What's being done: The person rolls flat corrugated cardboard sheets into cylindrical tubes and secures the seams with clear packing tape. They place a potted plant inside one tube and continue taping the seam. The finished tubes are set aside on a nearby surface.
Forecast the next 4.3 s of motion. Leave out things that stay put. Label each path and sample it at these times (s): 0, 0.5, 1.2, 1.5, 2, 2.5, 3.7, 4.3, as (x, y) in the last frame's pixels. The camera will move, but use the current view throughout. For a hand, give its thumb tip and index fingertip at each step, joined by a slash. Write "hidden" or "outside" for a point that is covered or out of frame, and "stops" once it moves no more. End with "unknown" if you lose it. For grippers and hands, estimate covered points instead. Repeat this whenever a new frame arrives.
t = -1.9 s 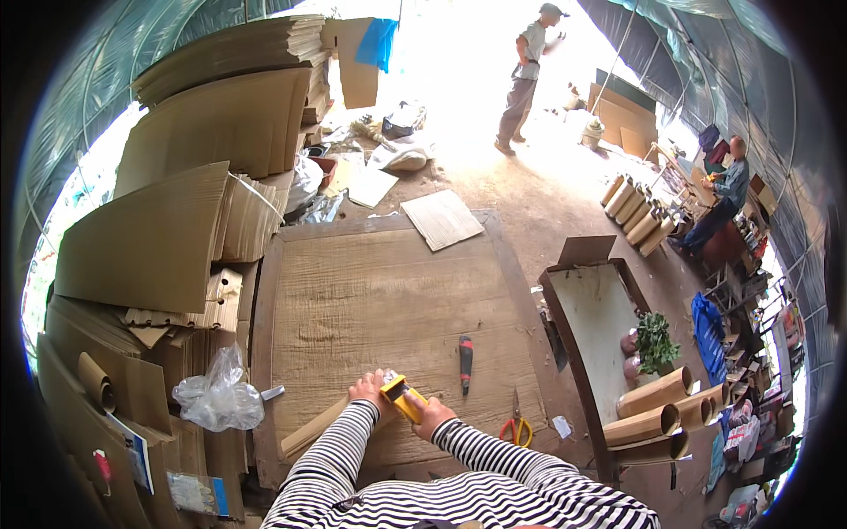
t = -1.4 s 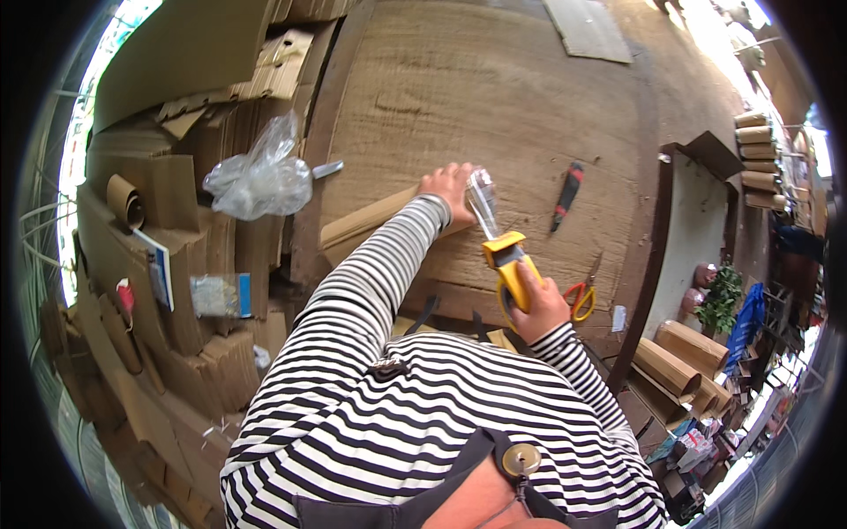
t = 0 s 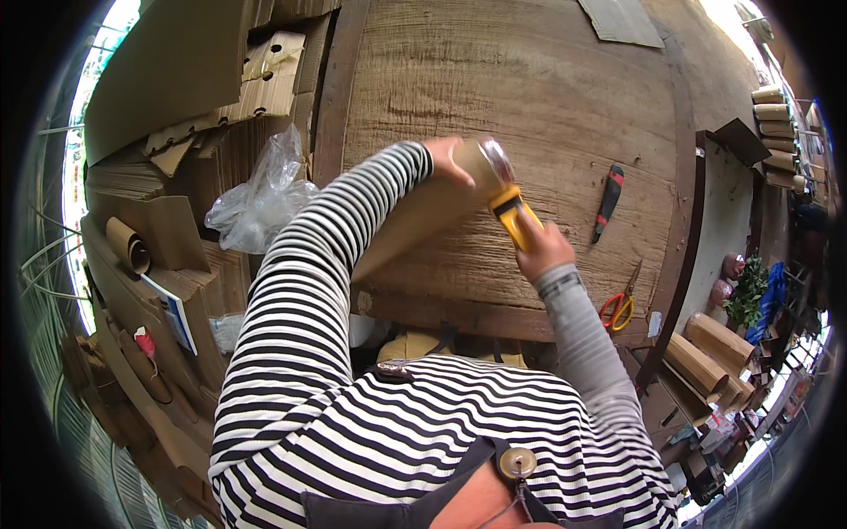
rolled cardboard tube: (426, 212) (385, 216) (392, 190) (358, 177) (399, 188) (375, 177) (445, 270) (398, 234)
yellow tape dispenser: (516, 217) (488, 214) (467, 175) (492, 220) (475, 179) (486, 194) (521, 297) (530, 302)
left hand: (468, 187)/(467, 156) (471, 212)/(450, 148) (440, 160)/(423, 110) (438, 168)/(413, 107) (434, 159)/(422, 108) (447, 159)/(437, 119) (482, 254)/(492, 206) (473, 242)/(473, 178)
right hand: (524, 247)/(522, 212) (497, 248)/(500, 203) (475, 207)/(474, 172) (504, 254)/(499, 214) (491, 206)/(485, 177) (494, 224)/(493, 189) (525, 330)/(528, 294) (537, 331)/(536, 298)

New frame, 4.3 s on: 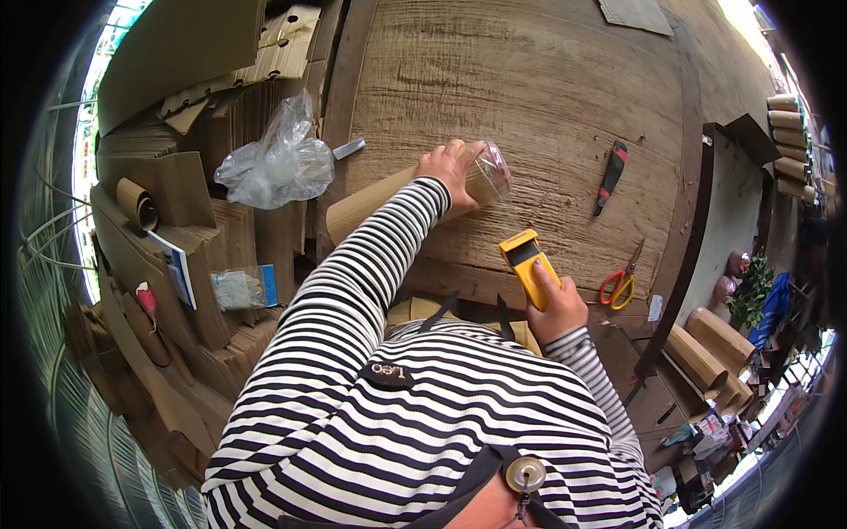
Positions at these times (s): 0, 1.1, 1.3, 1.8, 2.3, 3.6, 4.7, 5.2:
rolled cardboard tube: (404, 192) (415, 144) (420, 136) (438, 194) (434, 195) (434, 185) (423, 208) (451, 210)
yellow tape dispenser: (529, 266) (491, 147) (477, 130) (577, 233) (561, 238) (487, 281) (544, 264) (437, 300)
left hand: (477, 205)/(480, 143) (450, 117)/(448, 77) (447, 106)/(451, 78) (497, 239)/(525, 185) (472, 232)/(475, 168) (512, 234)/(530, 185) (504, 245)/(507, 185) (501, 200)/(495, 154)
right hand: (535, 297)/(535, 261) (499, 173)/(496, 146) (486, 146)/(484, 132) (592, 256)/(594, 218) (581, 249)/(566, 236) (493, 276)/(483, 252) (551, 264)/(553, 239) (443, 304)/(428, 277)

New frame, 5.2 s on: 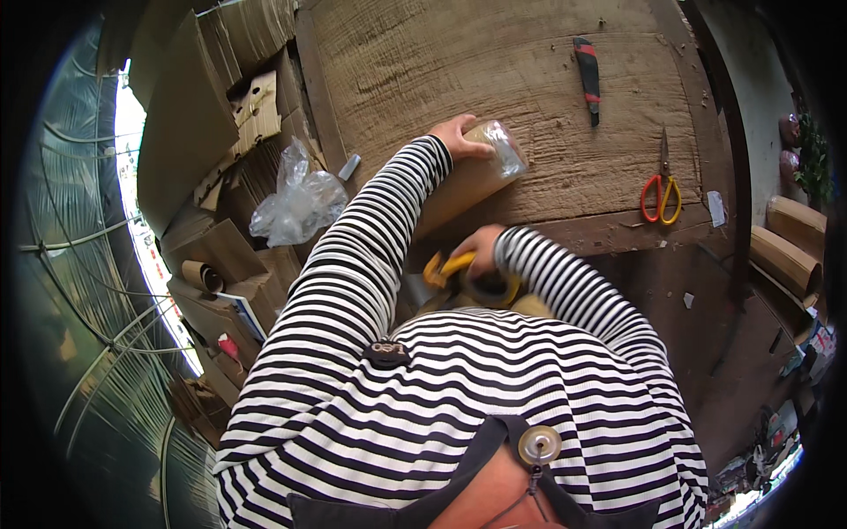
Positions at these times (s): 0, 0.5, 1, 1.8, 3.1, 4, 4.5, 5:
rolled cardboard tube: (457, 185) (444, 175) (445, 161) (522, 205) (506, 249) (471, 260) (452, 229) (410, 216)
yellow tape dispenser: (470, 275) (566, 274) (562, 265) (639, 246) (584, 268) (543, 253) (544, 267) (445, 261)
left hand: (488, 154)/(470, 116) (461, 187)/(441, 138) (365, 192)/(365, 179) (506, 165)/(506, 143) (412, 195)/(417, 207) (434, 311)/(440, 252) (419, 268)/(413, 247) (383, 262)/(373, 237)
right hand: (474, 277)/(456, 255) (567, 277)/(572, 244) (561, 294)/(574, 255) (642, 264)/(674, 226) (605, 296)/(600, 244) (564, 257)/(535, 200) (565, 280)/(543, 230) (464, 263)/(449, 231)

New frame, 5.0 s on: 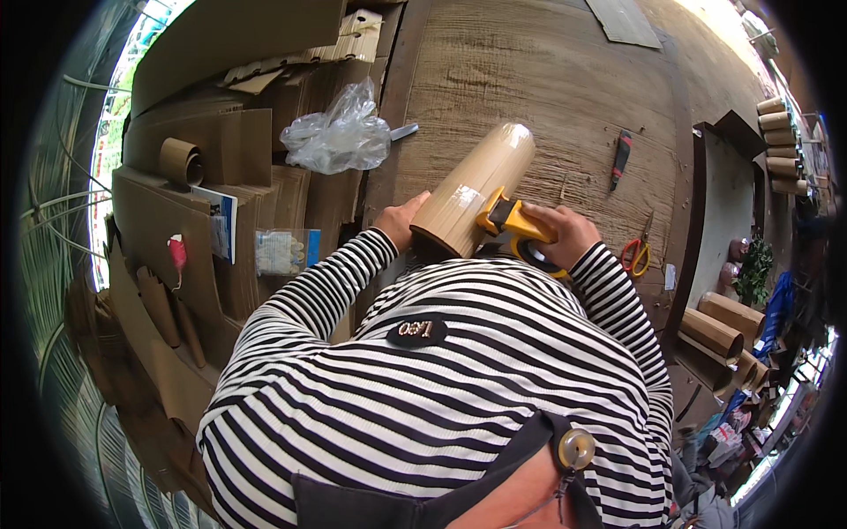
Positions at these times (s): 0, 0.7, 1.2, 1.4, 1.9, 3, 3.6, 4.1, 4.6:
rolled cardboard tube: (476, 188) (462, 179) (467, 171) (461, 152) (499, 80) (498, 63) (512, 96) (487, 193) (469, 142)
yellow tape dispenser: (521, 227) (533, 202) (571, 206) (540, 163) (558, 223) (550, 221) stops
small grey-white label tag: (404, 131) (404, 131) (404, 131) (404, 131) (404, 131) (502, 163) (558, 203) (561, 217) (564, 200)
left hand: (425, 218)/(427, 192) (412, 219)/(424, 183) (425, 193)/(422, 161) (427, 145)/(432, 124) (470, 38)/(466, 64) (481, 167)/(484, 149) (471, 120)/(469, 115) (458, 234)/(460, 225) (438, 149)/(417, 118)
right hand: (535, 233)/(526, 208) (547, 211)/(520, 186) (576, 203)/(585, 183) (550, 171)/(560, 150) (567, 229)/(562, 229) (503, 176)/(500, 173) (559, 202)/(553, 199) (558, 220)/(555, 214) (572, 209)/(571, 197)

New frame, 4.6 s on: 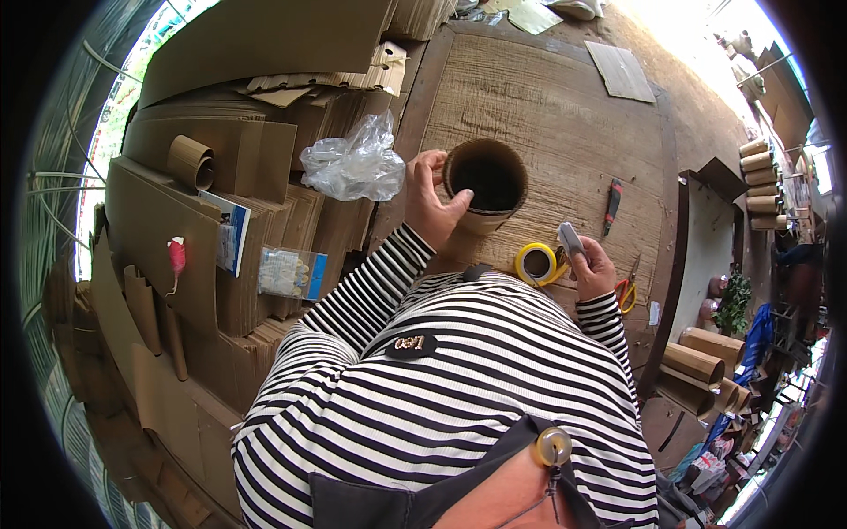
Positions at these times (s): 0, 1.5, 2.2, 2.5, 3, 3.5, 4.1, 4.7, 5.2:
rolled cardboard tube: (484, 185) (513, 228) (592, 204) (720, 269) (723, 328) (705, 336) stops
small grey-white label tag: (570, 241) hidden (697, 207) (793, 312) (747, 353) (730, 363) stops
left hand: (466, 189)/(451, 159) (487, 197)/(506, 165) (475, 167)/(480, 156) (526, 215)/(529, 208) (582, 286)/(587, 275) (588, 287)/(591, 273) (571, 295)/(573, 279) (563, 302)/(561, 288) (492, 297)/(492, 282)
right hand: (575, 250)/(573, 239) (530, 193)/(539, 174) (620, 229)/(633, 226) (747, 299)/(753, 302) (727, 330)/(726, 336) (711, 341)/(710, 345) (707, 340)/(709, 343) (652, 297)/(655, 289) (556, 286)/(556, 289)

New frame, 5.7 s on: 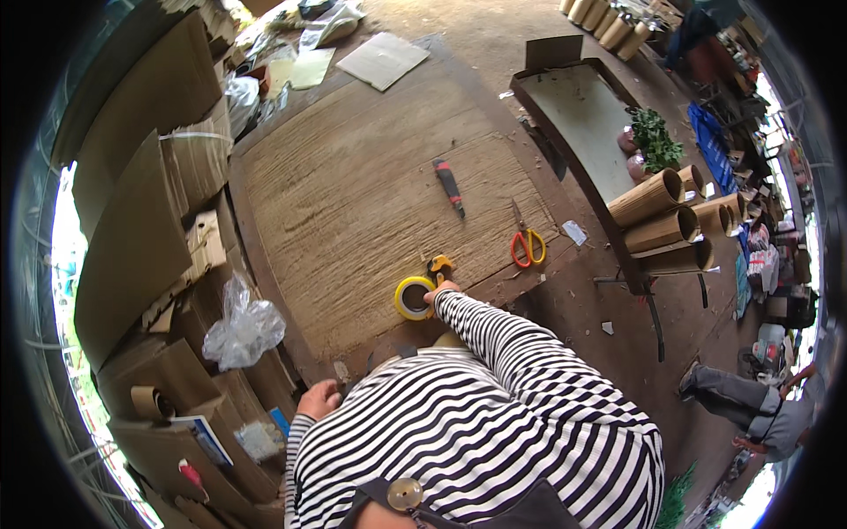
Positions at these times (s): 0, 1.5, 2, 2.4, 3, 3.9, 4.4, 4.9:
flat corrugated cardboard sheet: hidden (227, 525) (227, 525) (227, 525) (225, 517) outside outside outside
left hand: (339, 396)/(334, 383) (401, 422)/(392, 418) (304, 435)/(300, 431) (251, 509)/(251, 506) (232, 517)/(232, 510) (252, 522)/(255, 521) (291, 520)/(287, 515) outside
right hand: (422, 298)/(441, 295) (472, 185)/(474, 172) (411, 235)/(407, 222) (355, 339)/(347, 327) (349, 354)/(343, 341) (348, 353)/(339, 339) (324, 369)/(308, 366) (278, 520)/outside

